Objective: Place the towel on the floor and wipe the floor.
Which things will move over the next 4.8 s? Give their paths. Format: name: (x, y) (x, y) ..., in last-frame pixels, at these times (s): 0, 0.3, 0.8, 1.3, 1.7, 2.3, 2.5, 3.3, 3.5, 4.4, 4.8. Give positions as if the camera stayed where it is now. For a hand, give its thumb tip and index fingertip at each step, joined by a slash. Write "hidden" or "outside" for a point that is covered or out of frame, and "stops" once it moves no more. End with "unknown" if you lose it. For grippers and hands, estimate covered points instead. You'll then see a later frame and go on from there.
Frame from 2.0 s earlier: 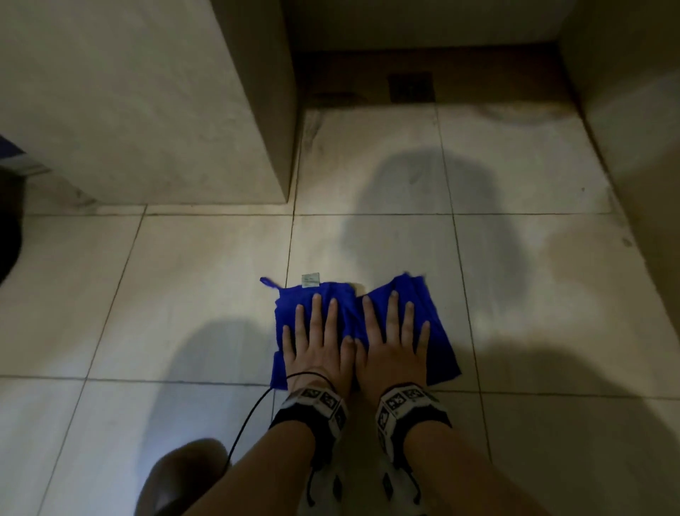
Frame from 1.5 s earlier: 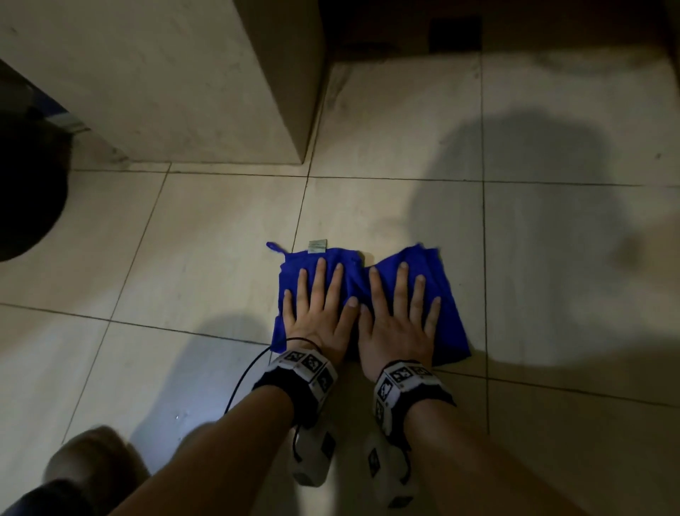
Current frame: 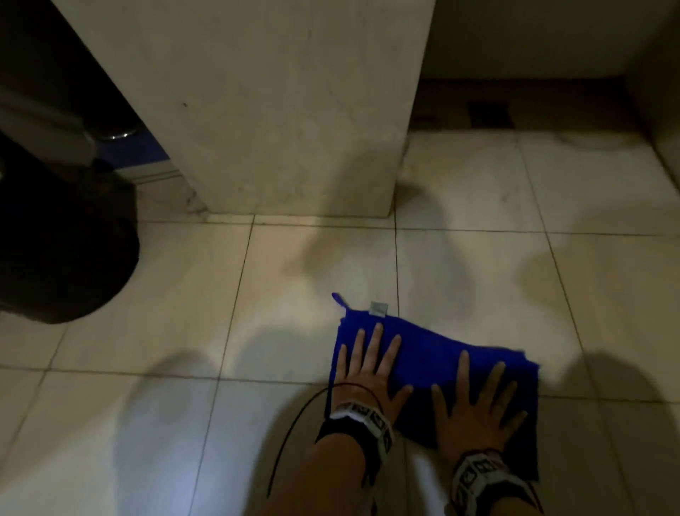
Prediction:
blue towel: (430, 388) (363, 370) (355, 367) (353, 317) (337, 271) (328, 264) (319, 281) (319, 298) (327, 275) (321, 296) (303, 366)
left hand: (412, 388)/(399, 335) (355, 382)/(346, 335) (347, 390)/(346, 339) (345, 326)/(332, 282) (325, 277)/(310, 239) (317, 269)/(301, 233) (306, 280)/(292, 247) (303, 298)/(291, 263) (314, 267)/(301, 238) (314, 294)/(302, 262) (295, 366)/(288, 329)
right hand: (428, 382)/(467, 354) (348, 353)/(406, 340) (341, 346)/(403, 337) (352, 309)/(395, 287) (333, 267)/(369, 240) (326, 262)/(358, 235) (319, 282)/(352, 254) (319, 299)/(353, 269) (326, 273)/(357, 244) (320, 294)/(344, 265) (307, 359)/(332, 338)

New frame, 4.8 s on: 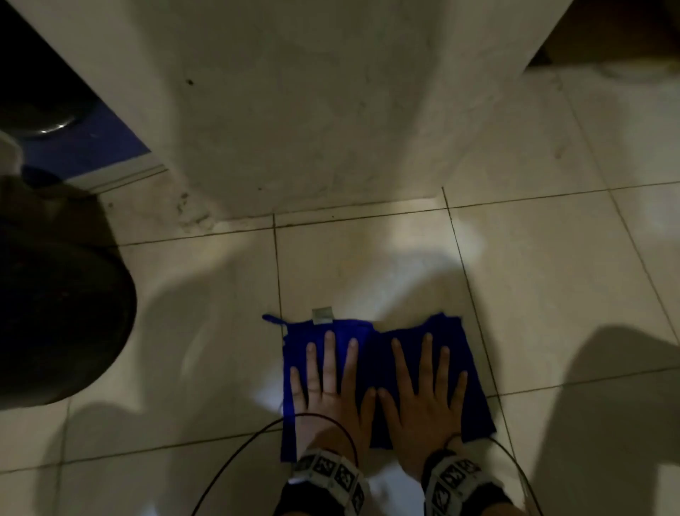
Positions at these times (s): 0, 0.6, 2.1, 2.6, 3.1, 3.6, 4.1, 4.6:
blue towel: (379, 388) (376, 389) (309, 313) (294, 276) (299, 271) (348, 284) (393, 312) (396, 329)
left hand: (373, 391)/(348, 346) (365, 396)/(342, 351) (274, 313)/(244, 281) (261, 267)/(232, 237) (273, 253)/(245, 224) (326, 264)/(298, 232) (373, 294)/(347, 261) (376, 309)/(349, 277)
right hand: (385, 381)/(400, 347) (377, 382)/(398, 340) (306, 319)/(306, 275) (287, 276)/(292, 236) (294, 275)/(298, 235) (343, 288)/(348, 249) (383, 334)/(390, 286) (383, 344)/(390, 302)

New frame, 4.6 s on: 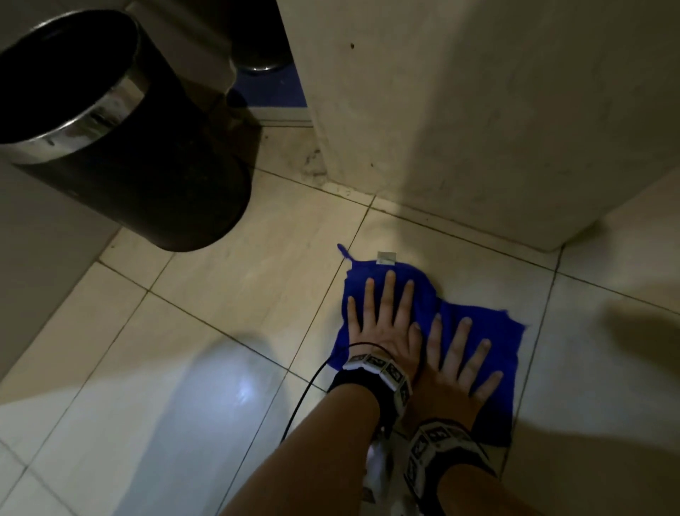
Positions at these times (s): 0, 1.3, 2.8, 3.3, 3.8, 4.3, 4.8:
blue towel: (427, 353) (159, 336) (170, 335) (207, 401) (144, 384) (114, 351) (129, 335)
left hand: (417, 322)/(409, 280) (143, 317)/(135, 284) (162, 322)/(158, 280) (191, 385)/(194, 335) (124, 361)/(117, 326) (96, 327)/(79, 294) (128, 307)/(122, 269)
right hand: (406, 359)/(437, 327) (149, 339)/(174, 303) (155, 357)/(184, 321) (206, 416)/(235, 369) (129, 402)/(163, 359) (95, 369)/(129, 327) (114, 366)/(139, 325)

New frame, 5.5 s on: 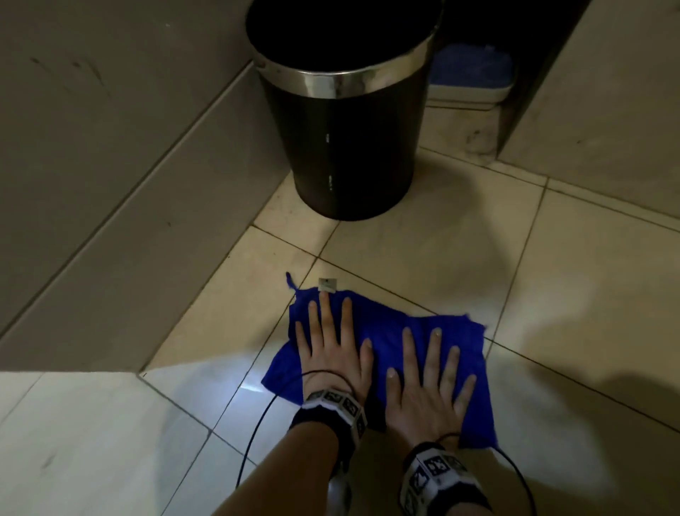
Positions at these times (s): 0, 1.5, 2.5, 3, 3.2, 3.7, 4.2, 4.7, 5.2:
blue towel: (385, 365) (520, 441) (518, 435) (662, 479) outside outside (524, 433) outside outside
left hand: (366, 340)/(343, 307) (516, 407)/(486, 351) (494, 393)/(485, 341) (652, 454)/(633, 386) outside outside/(669, 422) (516, 399)/(510, 350) outside outside
right hand: (391, 367)/(414, 328) (541, 448)/(552, 415) (551, 450)/(578, 410) outside outside outside (531, 450)/(554, 418) outside outside

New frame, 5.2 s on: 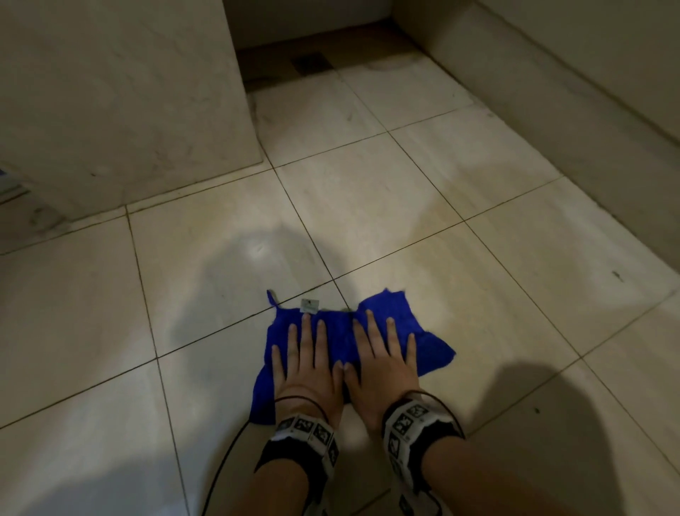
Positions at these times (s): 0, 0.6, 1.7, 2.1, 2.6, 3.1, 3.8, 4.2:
blue towel: (345, 353) (346, 326) (351, 323) (359, 339) (352, 318) (372, 323) (372, 317) (320, 355)
left hand: (339, 353)/(312, 320) (340, 321)/(326, 292) (359, 327)/(349, 293) (367, 353)/(356, 315) (364, 319)/(352, 287) (372, 324)/(357, 287) (376, 314)/(356, 279) (305, 357)/(279, 322)
right hand: (343, 357)/(358, 316) (348, 317)/(358, 279) (359, 317)/(359, 282) (368, 347)/(366, 306) (364, 313)/(363, 273) (394, 323)/(398, 285) (387, 326)/(396, 288) (332, 354)/(342, 311)

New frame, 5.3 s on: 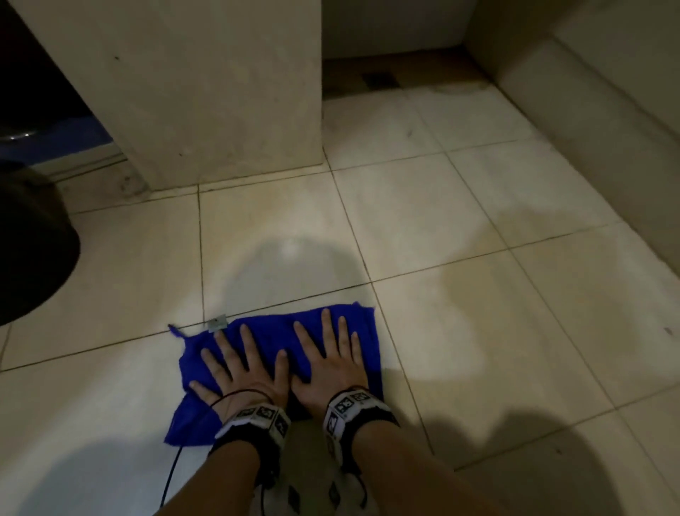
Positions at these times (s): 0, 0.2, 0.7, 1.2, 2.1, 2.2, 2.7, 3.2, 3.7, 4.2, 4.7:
blue towel: (278, 370) (321, 356) (347, 358) (395, 366) (384, 336) (383, 336) (382, 336) (408, 332) (540, 283) (570, 254) (572, 246)
left hand: (282, 348)/(240, 326) (331, 346)/(287, 321) (345, 369)/(309, 332) (397, 377)/(360, 370) (385, 343)/(351, 309) (384, 342)/(349, 310) (389, 341)/(353, 308) (424, 336)/(379, 314) (548, 284)/(514, 252) (579, 260)/(551, 227) (587, 250)/(563, 219)
right hand: (286, 371)/(299, 319) (332, 357)/(338, 310) (373, 363)/(372, 314) (410, 348)/(417, 304) (397, 326)/(401, 292) (395, 329)/(400, 293) (390, 333)/(402, 292) (427, 330)/(424, 295) (560, 277)/(560, 251) (587, 249)/(589, 226) (585, 245)/(591, 221)

